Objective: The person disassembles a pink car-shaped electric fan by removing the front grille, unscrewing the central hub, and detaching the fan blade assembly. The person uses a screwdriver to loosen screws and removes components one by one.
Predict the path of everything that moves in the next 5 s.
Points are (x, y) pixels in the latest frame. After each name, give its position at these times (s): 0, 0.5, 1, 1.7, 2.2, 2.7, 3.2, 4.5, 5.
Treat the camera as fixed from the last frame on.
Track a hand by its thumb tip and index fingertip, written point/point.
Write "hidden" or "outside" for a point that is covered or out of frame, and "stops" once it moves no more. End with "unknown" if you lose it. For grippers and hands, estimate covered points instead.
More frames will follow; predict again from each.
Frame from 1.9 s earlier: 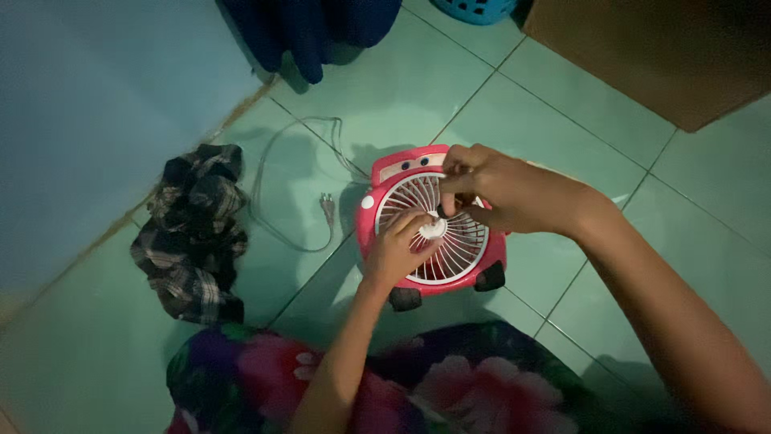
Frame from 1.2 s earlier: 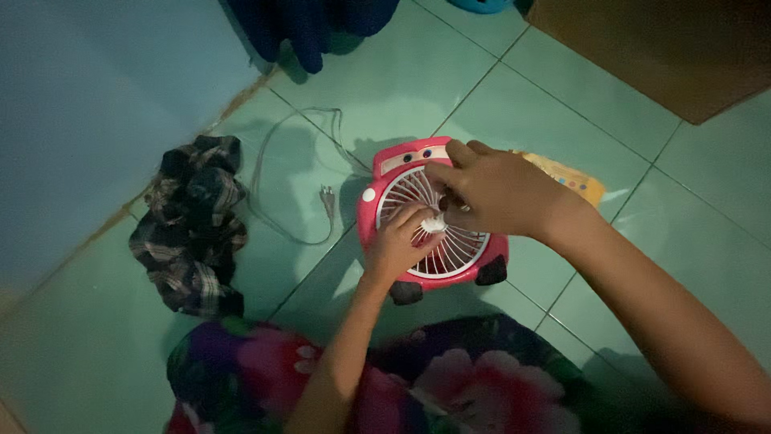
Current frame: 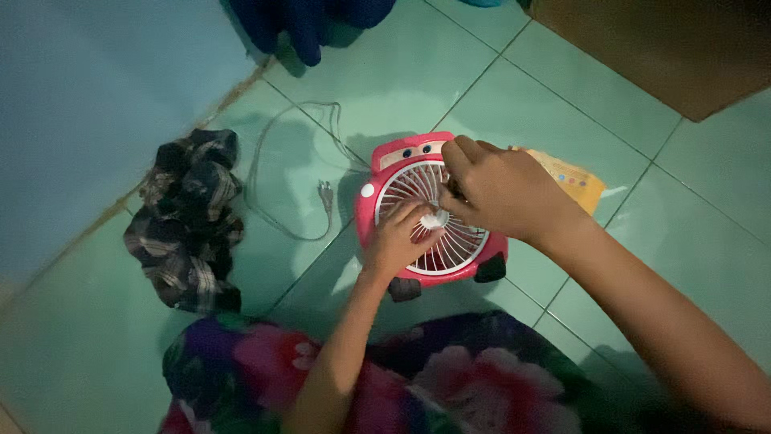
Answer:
black and yellow screwdriver: (453, 189) (452, 183) (454, 184) (445, 191) (445, 198) (455, 197) (459, 197) (486, 196) (503, 187)
right hand: (445, 191)/(467, 170) (434, 189)/(441, 125) (440, 181)/(459, 158) (439, 202)/(445, 164) (433, 220)/(442, 183) (439, 216)/(446, 179) (434, 204)/(463, 174) (481, 218)/(461, 172) (501, 210)/(493, 166)

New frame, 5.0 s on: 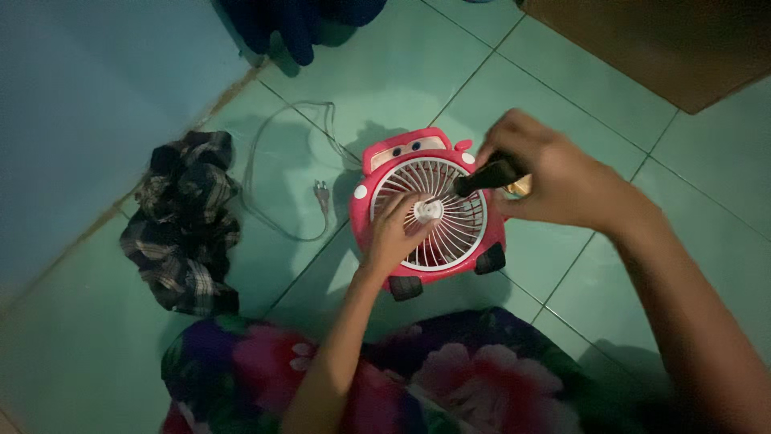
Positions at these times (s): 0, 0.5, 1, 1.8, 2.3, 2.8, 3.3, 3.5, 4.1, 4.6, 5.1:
black and yellow screwdriver: hidden (569, 182) (599, 188) (579, 241) (572, 230) (593, 227) stops
tiny metal screw: hidden hidden (484, 200) (477, 229) (456, 247) (455, 243) (479, 248) (483, 247) (533, 224) hidden hidden
left hand: (437, 222)/(427, 194) (462, 220)/(451, 183) (472, 209)/(473, 197) (472, 235)/(472, 226) (453, 252)/(451, 246) (453, 248)/(451, 242) (474, 255)/(470, 247) (476, 253)/(474, 244) (454, 229)/(452, 215) (430, 210)/(422, 193) (412, 201)/(408, 189)
right hand: (493, 206)/(484, 163) (579, 198)/(579, 174) (589, 211)/(587, 190) (561, 267)/(579, 258) (562, 251)/(568, 235) (553, 228)/(565, 215) (486, 252)/(481, 256) (489, 256)/(481, 260) (534, 228)/(530, 233) (531, 235)/(533, 231) (532, 229)/(536, 216)

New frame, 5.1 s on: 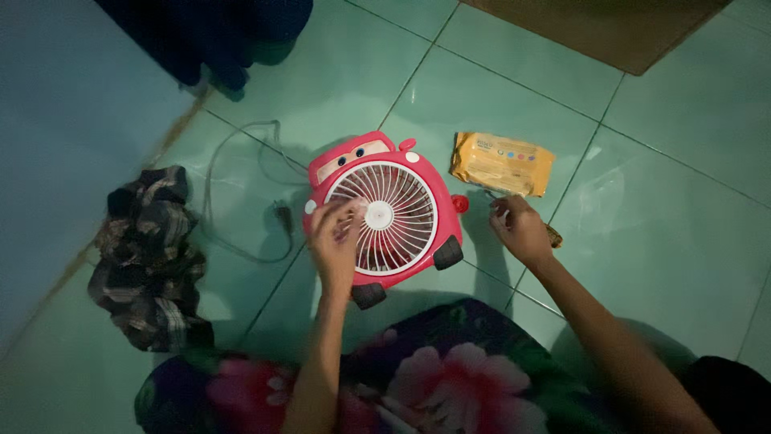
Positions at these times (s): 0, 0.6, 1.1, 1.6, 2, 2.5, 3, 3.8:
small metal spring: (360, 205) (445, 248) (461, 245) (442, 255) (431, 261) (436, 256) (441, 255) (479, 229)
left hand: (361, 215)/(356, 204) (449, 253)/(445, 245) (453, 251)/(455, 233) (438, 265)/(439, 249) (432, 267)/(432, 253) (437, 267)/(433, 248) (441, 266)/(432, 246) (372, 242)/(365, 228)
right hand: (493, 220)/(495, 206) (474, 238)/(474, 229) (494, 229)/(491, 217) (479, 240)/(483, 232) (451, 268)/(440, 255) (452, 276)/(444, 235) (453, 270)/(445, 250) (479, 240)/(490, 224)

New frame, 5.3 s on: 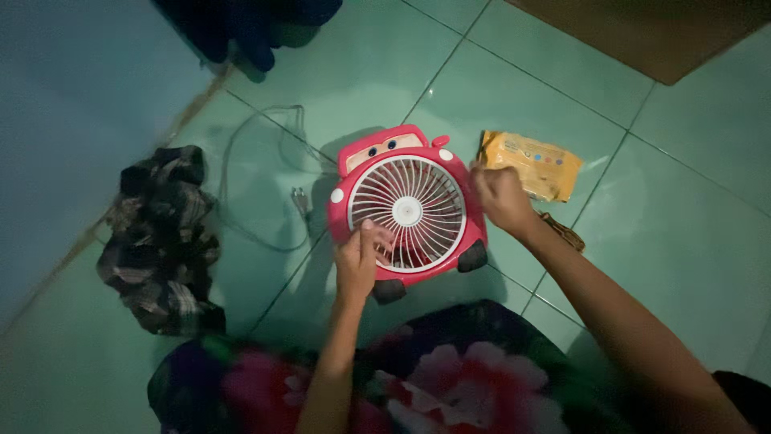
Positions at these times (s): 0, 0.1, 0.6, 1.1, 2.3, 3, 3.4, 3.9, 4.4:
small white plastic ring: hidden hidden (406, 210) (406, 213) (519, 215) (523, 229) stops
left hand: (369, 223)/(388, 233) (362, 225)/(387, 243) (361, 231)/(367, 242) (375, 226)/(375, 227) (375, 239)/(377, 254) (372, 235)/(377, 256) (371, 234)/(380, 252) (375, 239)/(370, 242) (370, 240)/(367, 238)
right hand: (472, 169)/(477, 193) (449, 188)/(453, 192) (405, 223)/(411, 200) (407, 229)/(409, 201) (523, 221)/(522, 211) (551, 208)/(545, 243) (527, 184)/(527, 221) (452, 200)/(454, 191) (435, 209)/(427, 192)

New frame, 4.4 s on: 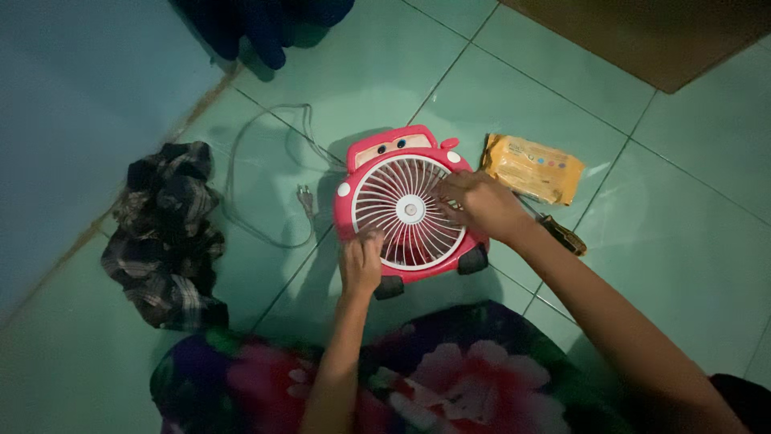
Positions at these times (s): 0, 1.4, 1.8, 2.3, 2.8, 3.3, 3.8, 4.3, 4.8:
black and yellow screwdriver: (552, 225) (552, 225) (552, 225) (552, 225) (552, 225) (555, 219) hidden (462, 179) (450, 182)
round white fan grille: (411, 210) (443, 187) (353, 167) (274, 218) (286, 224) stops
left hand: (377, 237)/(374, 236) (386, 211)/(390, 196) (309, 212)/(315, 202) (245, 249)/(246, 255) (266, 246)/(249, 234) (339, 225)/(343, 240) (349, 233)/(354, 243) (377, 234)/(372, 228) (371, 220)/(372, 217)
right hand: (444, 208)/(436, 191) (490, 215)/(475, 208) (492, 209)/(485, 200) (517, 201)/(519, 214) (575, 205)/(568, 231) (557, 242)/(576, 225) (570, 191)/(572, 189) (479, 188)/(501, 178) (463, 187)/(478, 173)

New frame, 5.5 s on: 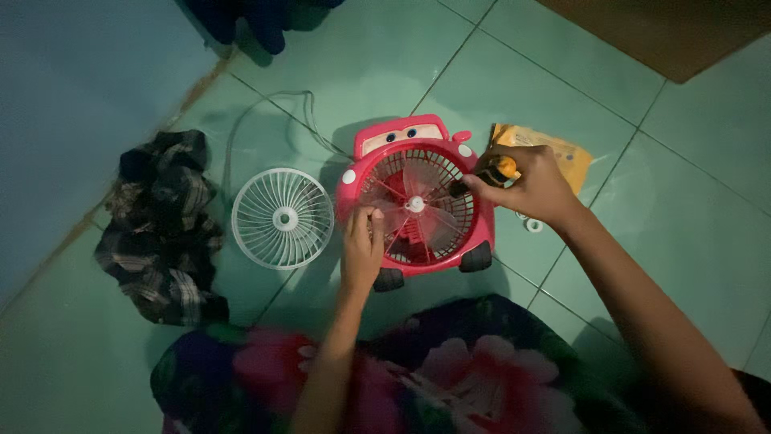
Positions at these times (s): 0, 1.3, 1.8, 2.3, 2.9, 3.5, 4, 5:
black and yellow screwdriver: (475, 180) (444, 193) (439, 187) (438, 196) (438, 193) (439, 197) (443, 195) (427, 194)
left hand: (377, 214)/(375, 212) (382, 212)/(376, 210) (384, 211)/(385, 205) (387, 209)/(386, 205) stops
right hand: (468, 188)/(482, 166) (423, 164)/(455, 162) (432, 200)/(439, 174) (424, 178)/(461, 158) (427, 172)/(454, 155) (448, 204)/(447, 179) (442, 185)/(470, 159) (442, 206)/(444, 177)

